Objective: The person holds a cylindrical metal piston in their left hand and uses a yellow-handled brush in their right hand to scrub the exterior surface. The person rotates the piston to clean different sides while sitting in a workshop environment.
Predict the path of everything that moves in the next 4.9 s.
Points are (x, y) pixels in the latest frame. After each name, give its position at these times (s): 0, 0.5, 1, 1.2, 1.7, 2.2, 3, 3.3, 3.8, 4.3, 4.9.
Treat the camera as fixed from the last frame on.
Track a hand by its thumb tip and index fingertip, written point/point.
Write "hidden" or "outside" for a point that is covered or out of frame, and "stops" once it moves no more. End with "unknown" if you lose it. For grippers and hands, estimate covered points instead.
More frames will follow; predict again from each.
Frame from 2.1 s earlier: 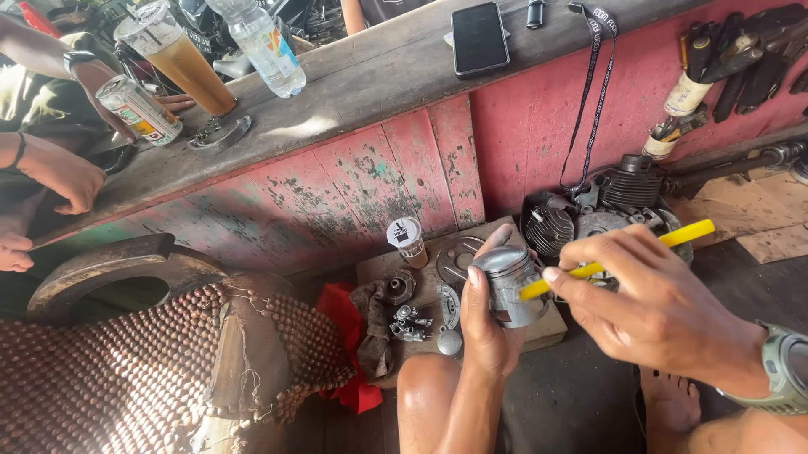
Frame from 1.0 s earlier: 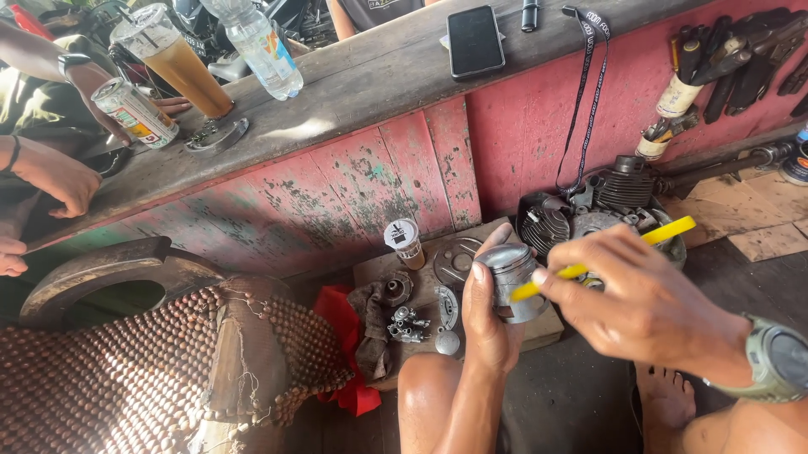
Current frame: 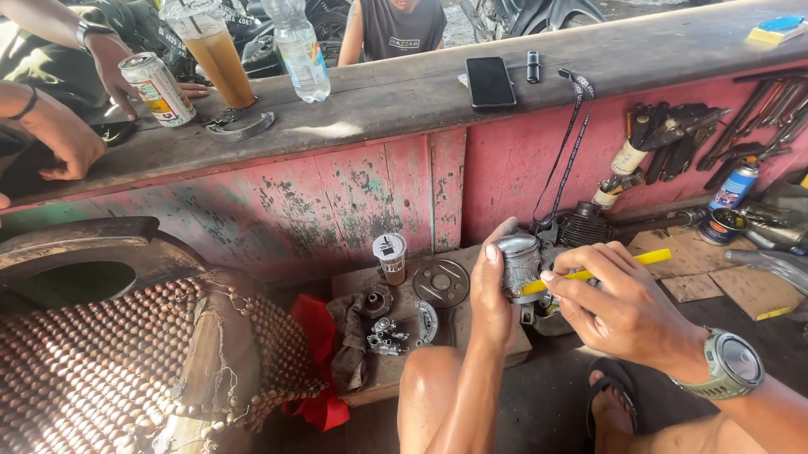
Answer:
silver metal piston: (521, 269) (530, 269) (521, 264) (526, 243) (532, 199) (524, 226) (515, 233) (509, 235) (512, 234) (517, 229) (527, 226)
yellow-handled brush: (588, 274) (602, 263) (605, 252) (617, 222) (620, 179) (609, 203) (591, 210) (583, 213) (579, 224) (588, 215) (587, 221)
left hand: (490, 247)/(515, 222) (506, 247)/(526, 224) (487, 243)/(518, 218) (486, 220)/(517, 195) (503, 169)/(523, 153) (503, 198)/(523, 187) (499, 208)/(512, 196) (486, 209)/(504, 198) (488, 207)/(509, 197) (496, 202)/(516, 192) (502, 202)/(520, 193)
right hand: (561, 285)/(549, 282) (577, 273)/(566, 271) (568, 263)/(564, 264) (586, 232)/(583, 241) (585, 186)/(585, 196) (583, 212)/(579, 205) (567, 221)/(562, 216) (562, 223)/(557, 219) (557, 235)/(550, 228) (567, 225)/(564, 217) (563, 232)/(557, 230)

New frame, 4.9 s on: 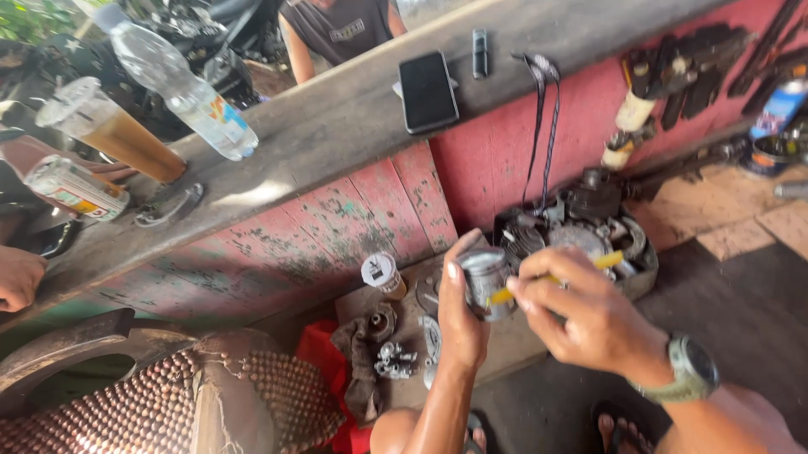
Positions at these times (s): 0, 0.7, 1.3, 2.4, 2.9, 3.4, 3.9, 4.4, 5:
yellow-handled brush: (553, 279) (591, 243) (586, 246) (569, 258) (553, 282) (572, 271) (580, 274) (570, 289) (577, 279)
left hand: (450, 267)/(479, 235) (508, 285)/(459, 233) (520, 283)/(472, 233) (510, 287)/(469, 237) (507, 285)/(473, 241) (509, 287)/(475, 244) (520, 282)/(478, 240) (515, 277)/(478, 237) (518, 278)/(486, 243)
right hand: (525, 297)/(519, 293) (560, 248)/(554, 237) (555, 255)/(547, 246) (536, 270)/(531, 260) (527, 297)/(515, 289) (542, 281)/(534, 269) (547, 275)/(542, 284) (534, 295)/(530, 303) (544, 279)/(544, 291)

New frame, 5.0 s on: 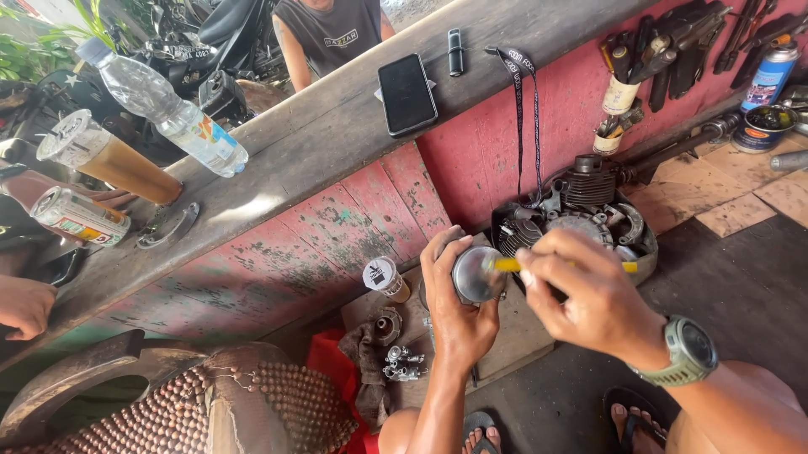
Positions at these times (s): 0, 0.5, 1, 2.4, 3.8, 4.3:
yellow-handled brush: (561, 266) (557, 274) (564, 263) (560, 278) (562, 275) (561, 282)

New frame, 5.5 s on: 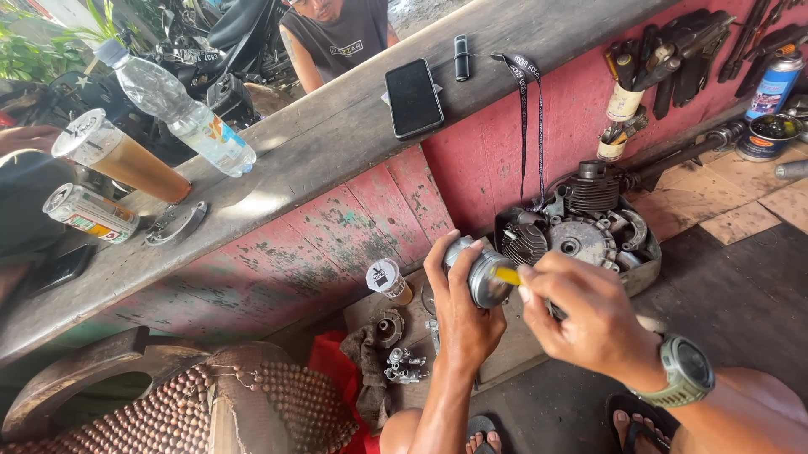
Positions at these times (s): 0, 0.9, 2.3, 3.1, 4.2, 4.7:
silver metal piston: (481, 272) (481, 273) (483, 270) (486, 271) (477, 273) (465, 266)
yellow-handled brush: (558, 294) (559, 291) (550, 314) (556, 317) (584, 258) (572, 273)
left hand: (496, 277)/(478, 245) (494, 277)/(481, 241) (504, 281)/(479, 249) (509, 280)/(482, 248) (507, 280)/(452, 250) (493, 272)/(448, 242)
right hand: (524, 292)/(529, 290) (525, 282)/(527, 291) (516, 310)/(512, 305) (517, 309)/(512, 301) (558, 250)/(554, 245) (538, 271)/(534, 260)

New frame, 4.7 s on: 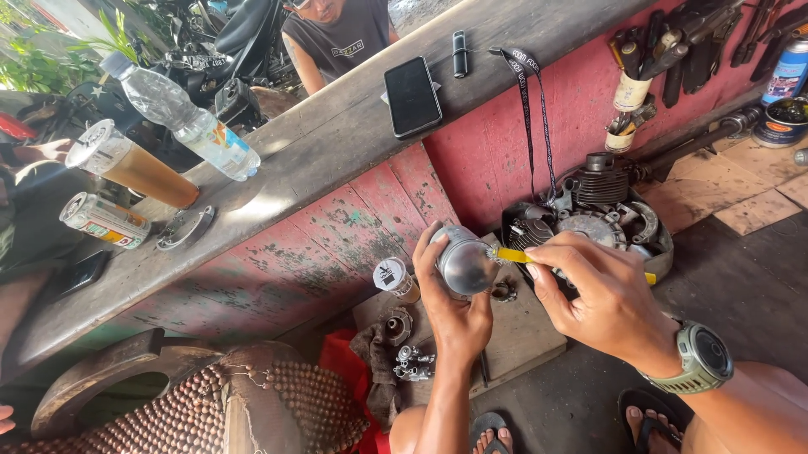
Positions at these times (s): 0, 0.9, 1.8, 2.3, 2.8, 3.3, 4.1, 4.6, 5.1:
silver metal piston: (465, 262) (471, 265) (483, 268) (467, 266) (468, 265) (480, 266) (480, 267) (482, 269) (473, 267)
yellow-handled brush: (572, 266) (570, 273) (571, 275) (563, 284) (560, 288) stops
left hand: (492, 267)/(446, 238) (492, 273)/(457, 243) (497, 281)/(477, 246) (494, 274)/(448, 242) (482, 275)/(451, 243) (490, 279)/(467, 242) (487, 283)/(468, 246) (489, 282)/(472, 247) (483, 277)/(458, 246)
right hand: (538, 265)/(534, 254) (536, 271)/(539, 270) (533, 264)/(535, 279) (528, 271)/(534, 286) (527, 277)/(535, 297) (529, 283)/(534, 302) (527, 283)/(527, 297) stops

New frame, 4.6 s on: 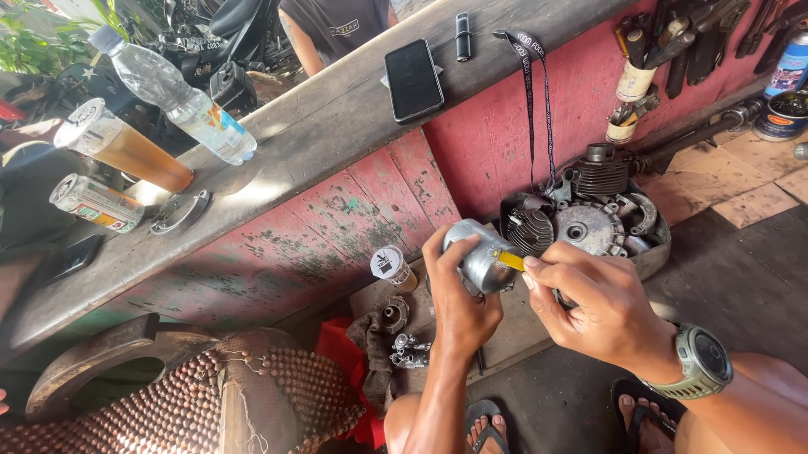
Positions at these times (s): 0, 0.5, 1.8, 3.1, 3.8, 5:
silver metal piston: (481, 257) (472, 255) (485, 255) (481, 247) (490, 229) (491, 259)
yellow-handled brush: (564, 282) (561, 281) (568, 268) (576, 255) (579, 207) (583, 217)
left hand: (488, 271)/(472, 235) (482, 266)/(458, 234) (503, 270)/(468, 231) (491, 263)/(471, 225) (516, 241)/(481, 200) (534, 264)/(491, 227)
right hand: (528, 270)/(530, 284) (526, 269)/(527, 286) (538, 271)/(533, 261) (538, 250)/(536, 250) (555, 204)/(554, 199) (556, 233)/(555, 229)

